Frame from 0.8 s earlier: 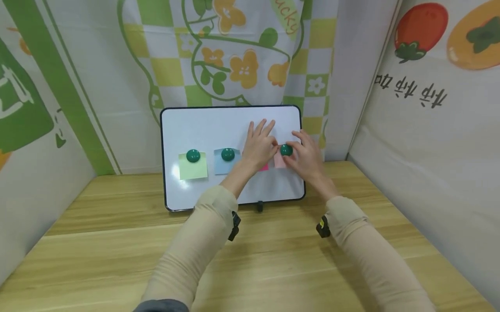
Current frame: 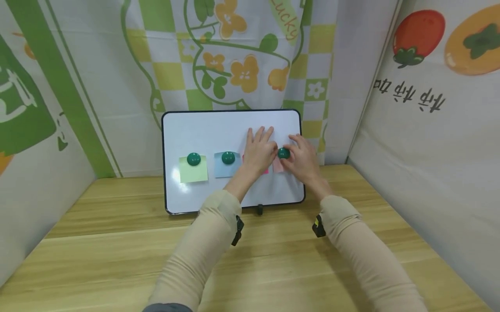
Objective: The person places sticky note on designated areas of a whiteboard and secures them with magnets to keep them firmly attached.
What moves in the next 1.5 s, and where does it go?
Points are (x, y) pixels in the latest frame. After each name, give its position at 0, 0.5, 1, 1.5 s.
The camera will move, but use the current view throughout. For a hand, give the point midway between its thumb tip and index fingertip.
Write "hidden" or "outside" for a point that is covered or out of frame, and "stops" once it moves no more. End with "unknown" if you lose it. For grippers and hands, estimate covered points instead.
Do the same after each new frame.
left hand: (270, 149) (266, 146) (256, 145) unknown

